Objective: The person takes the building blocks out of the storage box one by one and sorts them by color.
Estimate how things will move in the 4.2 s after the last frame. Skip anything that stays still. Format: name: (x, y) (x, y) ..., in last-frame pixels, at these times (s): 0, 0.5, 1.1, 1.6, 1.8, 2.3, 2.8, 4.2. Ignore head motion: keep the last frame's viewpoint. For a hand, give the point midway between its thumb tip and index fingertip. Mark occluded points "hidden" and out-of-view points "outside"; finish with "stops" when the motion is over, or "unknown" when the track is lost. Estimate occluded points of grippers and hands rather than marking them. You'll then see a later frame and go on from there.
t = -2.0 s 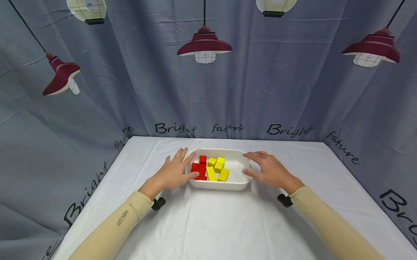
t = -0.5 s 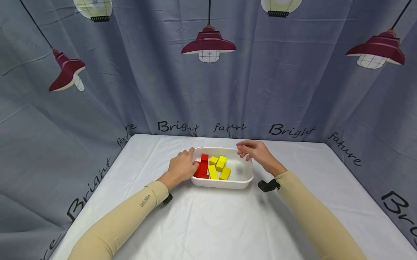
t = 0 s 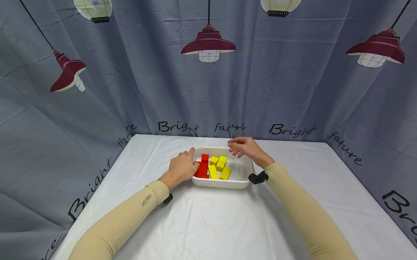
right hand: (233, 144) (229, 146) (225, 155) (226, 156) (227, 156) (229, 160) (229, 161) (229, 163)

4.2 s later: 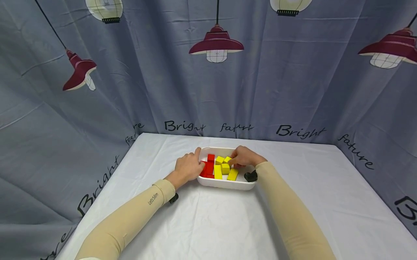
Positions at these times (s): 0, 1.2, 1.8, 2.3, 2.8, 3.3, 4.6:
yellow cube block: (228, 160) (232, 158) (240, 152) (251, 150) (261, 150) (267, 158) (267, 156)
right hand: (235, 164) (238, 158) (248, 152) (259, 149) (270, 149) (275, 156) (277, 156)

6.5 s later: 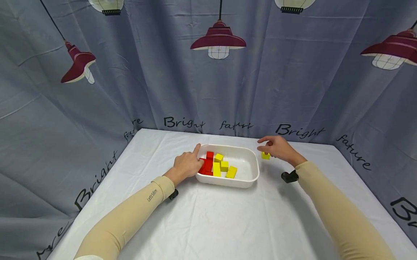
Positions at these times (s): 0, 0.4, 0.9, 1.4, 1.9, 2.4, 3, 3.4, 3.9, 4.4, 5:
right hand: (263, 147) (254, 147) (245, 148) (236, 152) (231, 157) (230, 161) stops

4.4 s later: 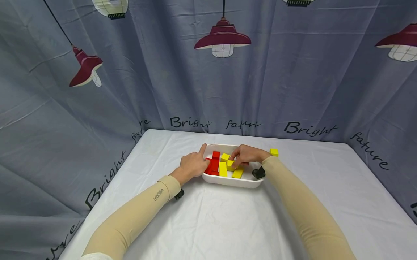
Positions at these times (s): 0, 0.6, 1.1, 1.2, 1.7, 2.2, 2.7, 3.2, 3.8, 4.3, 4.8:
yellow cube block: (231, 165) (231, 164) (232, 162) (232, 161) (238, 156) (251, 153) (261, 151) (270, 148) (281, 149) (286, 150) (286, 154)
right hand: (236, 165) (236, 164) (237, 161) (237, 161) (243, 156) (257, 152) (267, 150) (277, 147) (288, 147) (294, 149) (293, 152)

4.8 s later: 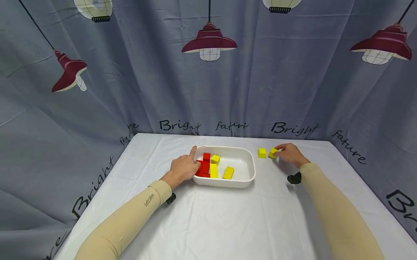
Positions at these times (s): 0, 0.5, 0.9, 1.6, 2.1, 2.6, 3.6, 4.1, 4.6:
right hand: (280, 151) (280, 153) (277, 152) (277, 150) (272, 147) (264, 150) (251, 155) (243, 159) (237, 163)

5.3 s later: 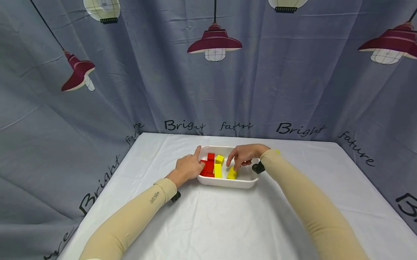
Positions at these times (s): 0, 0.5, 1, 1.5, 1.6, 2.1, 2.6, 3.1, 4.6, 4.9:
long yellow rectangular block: (233, 173) (233, 173) (232, 173) (229, 170) (229, 170) (229, 170) (229, 169) (236, 163) (268, 148) (273, 147)
right hand: (236, 168) (236, 171) (237, 173) (236, 170) (236, 170) (237, 170) (238, 169) (244, 162) (276, 150) (281, 149)

